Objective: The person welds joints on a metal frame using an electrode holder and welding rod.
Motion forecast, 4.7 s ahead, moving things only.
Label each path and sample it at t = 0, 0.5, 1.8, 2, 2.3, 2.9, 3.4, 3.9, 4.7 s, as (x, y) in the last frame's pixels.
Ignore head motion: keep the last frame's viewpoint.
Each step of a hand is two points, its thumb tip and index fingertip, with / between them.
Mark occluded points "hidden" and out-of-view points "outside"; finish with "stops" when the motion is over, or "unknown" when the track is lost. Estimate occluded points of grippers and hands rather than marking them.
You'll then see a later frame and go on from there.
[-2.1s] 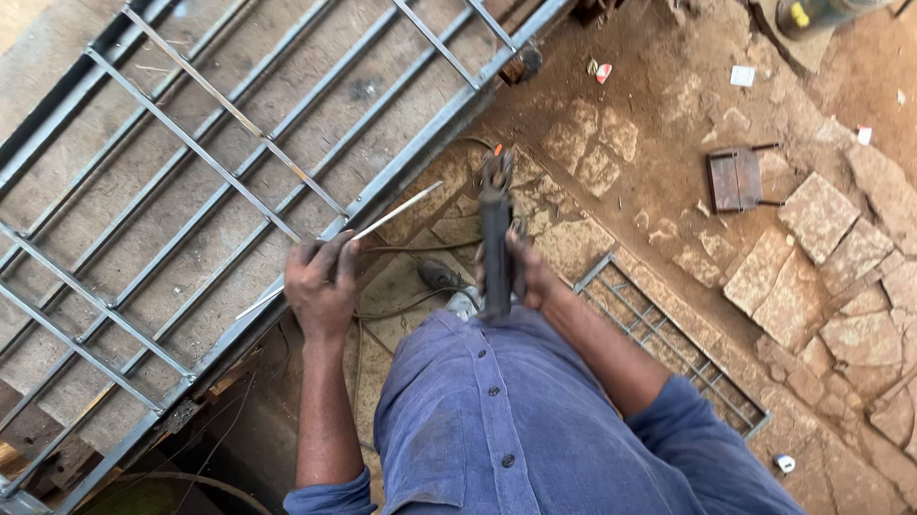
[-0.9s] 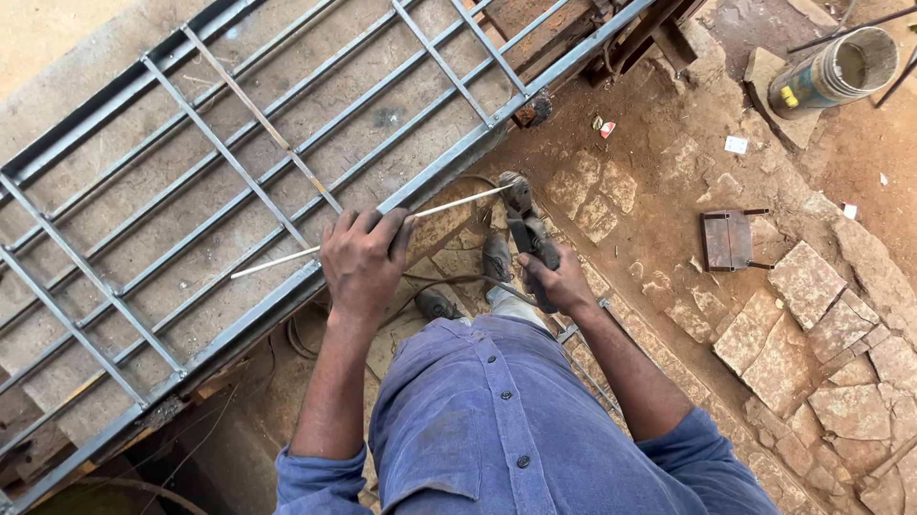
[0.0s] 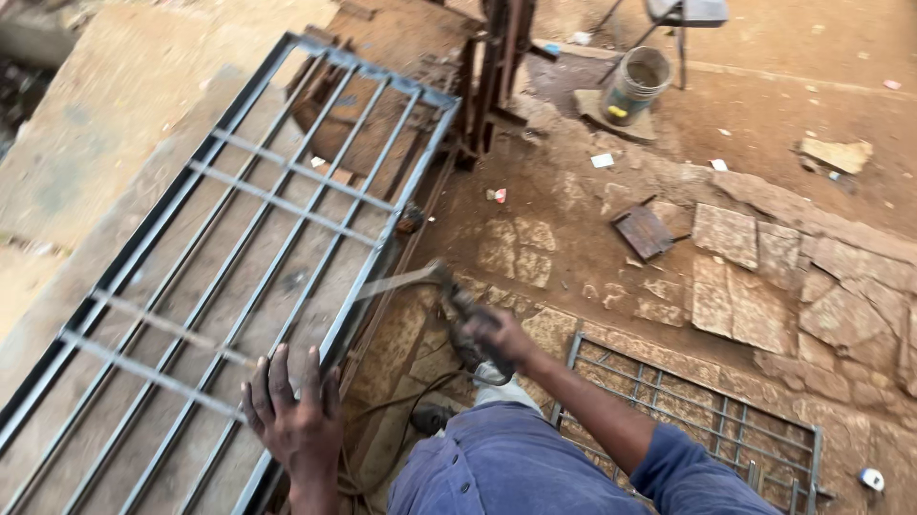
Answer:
black electrode holder: (473, 319) (523, 215) (486, 265) (471, 312) (463, 316) (465, 309) (463, 302) (468, 298) (464, 305)
thin welding rod: (394, 283) (448, 124) (398, 183) (374, 236) (369, 250) (374, 249) (367, 240) (373, 237) (372, 244)
black welding cable: (415, 393) (453, 362) (444, 336) (423, 363) (416, 375) (404, 367) (405, 363) (411, 359) (406, 365)
left hand: (334, 370)/(315, 352) (287, 453)/(267, 444) (331, 406)/(312, 400) (347, 388)/(330, 382) (354, 386)/(335, 380) (356, 385)/(336, 377) (393, 378)/(378, 368) (387, 379)/(372, 369) (271, 428)/(232, 426)
right hand: (464, 331)/(462, 310) (493, 241)/(518, 197) (485, 307)/(487, 249) (487, 343)/(474, 289) (485, 343)/(464, 293) (488, 336)/(463, 285) (482, 329)/(459, 277) (489, 323)/(463, 274) (486, 329)/(462, 281)

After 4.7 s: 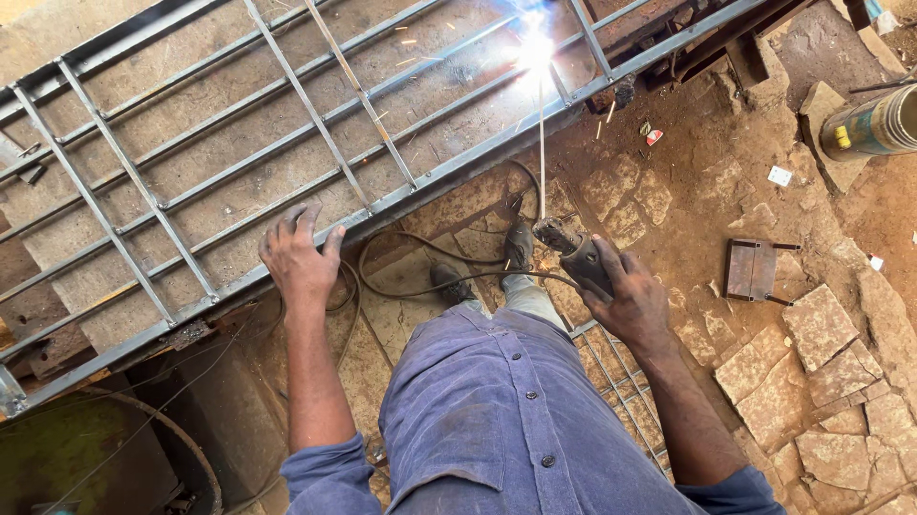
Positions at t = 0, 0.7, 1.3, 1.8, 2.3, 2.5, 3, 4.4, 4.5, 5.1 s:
black electrode holder: (579, 259) (578, 255) (594, 228) (598, 226) (603, 219) (606, 216) (610, 212) (646, 92) (618, 64) (504, 56)
thin welding rod: (542, 143) (542, 144) (570, 110) (572, 107) (576, 105) (579, 105) (576, 102) outside outside (366, 130)
black welding cable: (502, 273) (505, 272) (513, 268) (513, 268) (512, 268) (513, 268) (508, 272) (528, 250) (525, 236) (493, 183)
left hand: (343, 236)/(315, 210) (334, 246)/(288, 206) (336, 251)/(284, 202) (336, 252)/(286, 204) (338, 252)/(287, 206) (339, 251)/(289, 205) (343, 250)/(291, 203) (372, 233)/(324, 224) (378, 238)/(330, 231) (403, 245)/(351, 266)
right hand: (580, 293)/(597, 238) (579, 292)/(597, 234) (585, 266)/(614, 209) (590, 266)/(616, 204) (589, 260)/(626, 198) (593, 259)/(630, 198) (597, 256)/(633, 188) (641, 131)/(645, 72) (616, 126)/(620, 13) (544, 101)/(478, 19)

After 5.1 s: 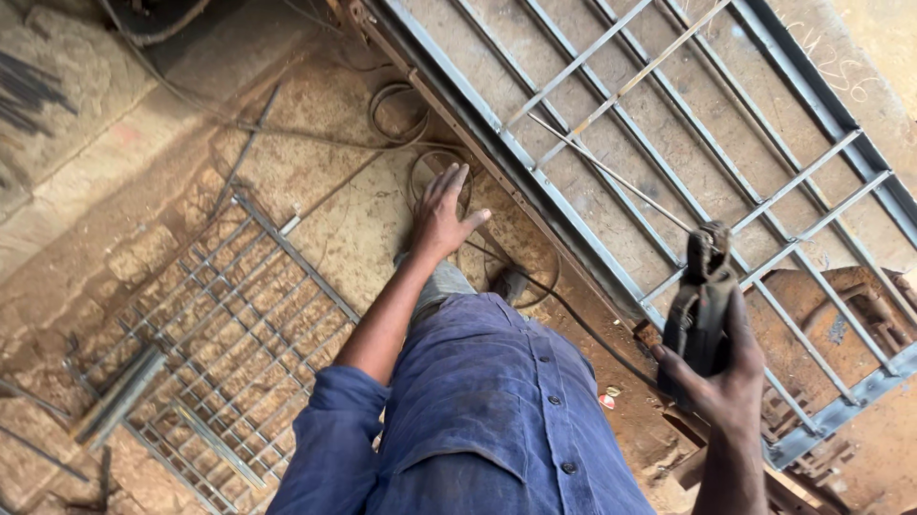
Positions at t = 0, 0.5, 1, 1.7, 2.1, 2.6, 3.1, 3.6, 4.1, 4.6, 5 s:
black electrode holder: (699, 312) (664, 274) (662, 267) (668, 266) (669, 259) (666, 257) (664, 257) (705, 299) (703, 303) stops
thin welding rod: (612, 173) (561, 162) (566, 165) (567, 165) (568, 156) (564, 158) (568, 159) (595, 188) (595, 195) stops
black welding cable: (566, 308) (542, 300) (541, 278) (547, 283) (550, 287) (547, 281) (548, 285) (556, 299) stops
left hand: (488, 212)/(461, 161) (479, 225)/(474, 223) (488, 230)/(480, 224) (492, 235)/(483, 226) (491, 237)/(483, 227) (490, 238)/(481, 227) (491, 238)/(484, 230) (493, 232)/(485, 220) stops
right hand: (657, 355)/(735, 283) (635, 317)/(696, 238) (633, 315)/(691, 234) (639, 313)/(694, 230) (640, 307)/(697, 224) (638, 305)/(692, 222) (639, 305)/(692, 223) (675, 350)/(735, 265) (676, 350)/(732, 272) (675, 351)/(707, 271) (670, 350)/(724, 271)

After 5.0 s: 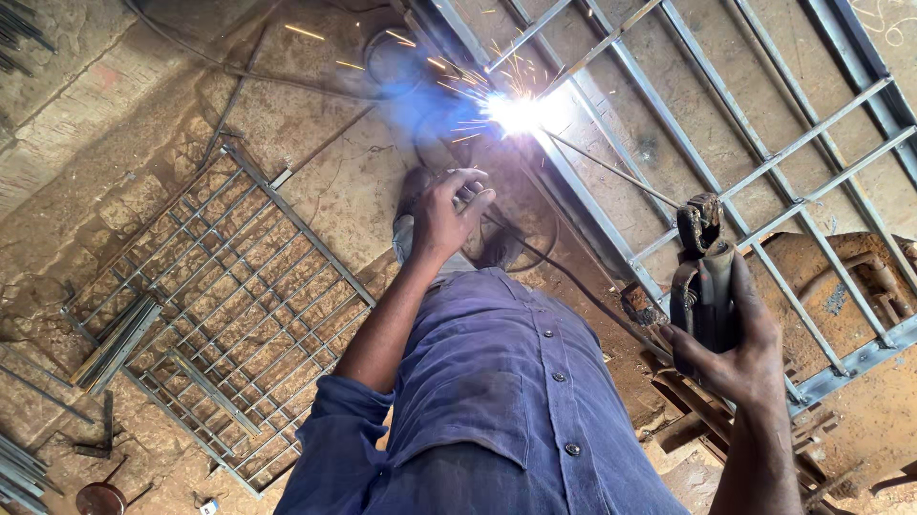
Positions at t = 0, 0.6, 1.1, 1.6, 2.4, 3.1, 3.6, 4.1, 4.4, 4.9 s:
black electrode holder: (704, 285) (699, 281) (697, 279) (684, 275) (759, 438) (707, 423) (712, 365) (712, 352) stops
thin welding rod: (608, 166) (609, 162) (606, 159) (595, 158) (894, 340) (831, 331) (809, 265) (803, 258) (797, 253) (802, 249)
black welding cable: (553, 265) (553, 267) (556, 260) (562, 268) (589, 344) (580, 335) (585, 321) (592, 313) (589, 314) (601, 313)
left hand: (491, 195)/(484, 178) (494, 197)/(486, 179) (494, 198)/(487, 180) (505, 203)/(499, 189) (567, 224)/(576, 199) (568, 232)/(610, 177) (554, 230)/(597, 172) (553, 228)/(596, 169) stops
right hand: (669, 334)/(737, 253) (665, 328)/(737, 253) (663, 327)/(732, 249) (644, 324)/(715, 245) (774, 451)/(758, 429) (735, 432)/(717, 400) (716, 358)/(712, 354) (713, 346)/(716, 339) (709, 341)/(712, 334) (702, 334)/(726, 332)

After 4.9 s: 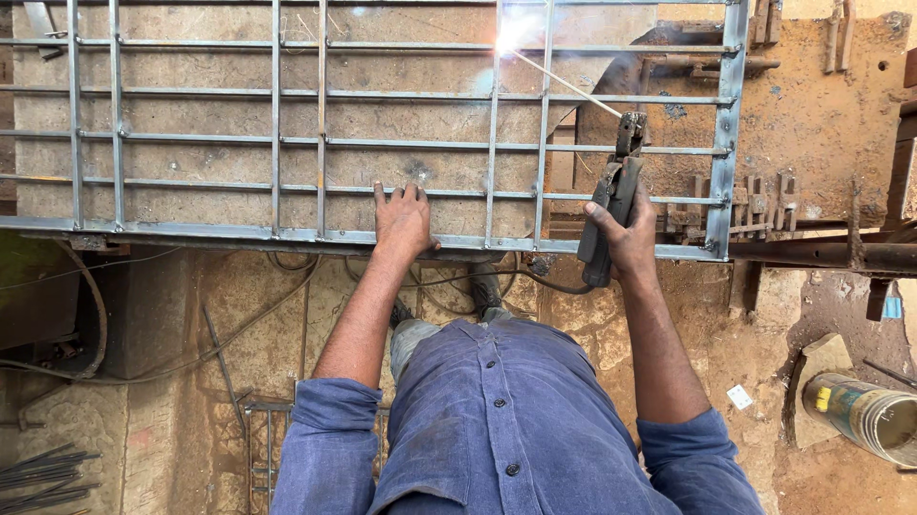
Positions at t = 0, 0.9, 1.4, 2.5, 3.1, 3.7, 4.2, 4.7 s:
black electrode holder: (613, 200) (620, 181) (648, 209) (651, 204) (667, 195) (638, 288) (625, 292) (621, 288)
thin welding rod: (566, 83) (562, 74) (618, 84) (615, 86) (624, 81) (575, 168) (565, 183) (559, 183)
black welding cable: (519, 272) (525, 271) (523, 281) (530, 284) (535, 279) (525, 307) stops
left hand: (437, 252)/(416, 190) (438, 252)/(415, 191) (439, 252)/(415, 188) (437, 251)/(416, 188) (437, 250)/(416, 194) (435, 245)/(416, 205) stops
right hand: (588, 206)/(612, 179) (591, 194)/(634, 155) (631, 208)/(651, 190) (631, 208)/(655, 185) (649, 197)/(665, 175) (617, 302)/(641, 265) (602, 308)/(637, 266) (595, 310)/(639, 262)

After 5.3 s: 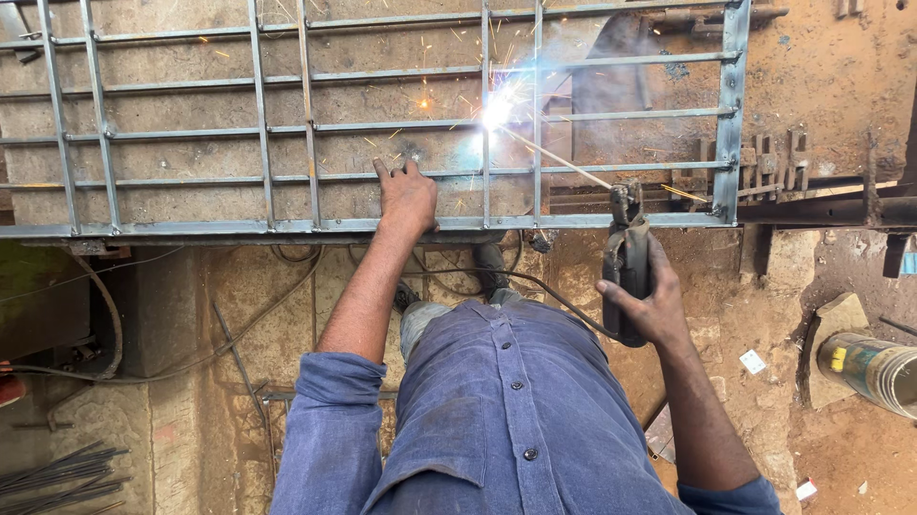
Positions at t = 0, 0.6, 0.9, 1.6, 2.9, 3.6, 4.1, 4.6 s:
black electrode holder: (626, 262) hidden hidden (689, 294) (689, 268) (698, 264) (701, 227) (611, 114)
thin welding rod: (557, 157) hidden hidden (637, 164) (628, 155) (634, 153) (653, 81) outside
black welding cable: (530, 283) hidden hidden (542, 318) (568, 305) (558, 304) (548, 301) (523, 237)
left hand: (433, 230)/(419, 190) (449, 169)/(442, 165) (446, 187)/(438, 175) (439, 220)/(431, 188) (448, 232)/(425, 183) (445, 230)/(432, 189) (452, 232)/(432, 182) (452, 237)/(429, 181)
right hand: (601, 286)/(648, 234) (565, 224)/(571, 211) (561, 238)/(570, 220) (673, 296)/(690, 269) (668, 284)/(706, 240) (680, 275)/(703, 234) (690, 229)/(697, 203) (614, 86)/(610, 93)

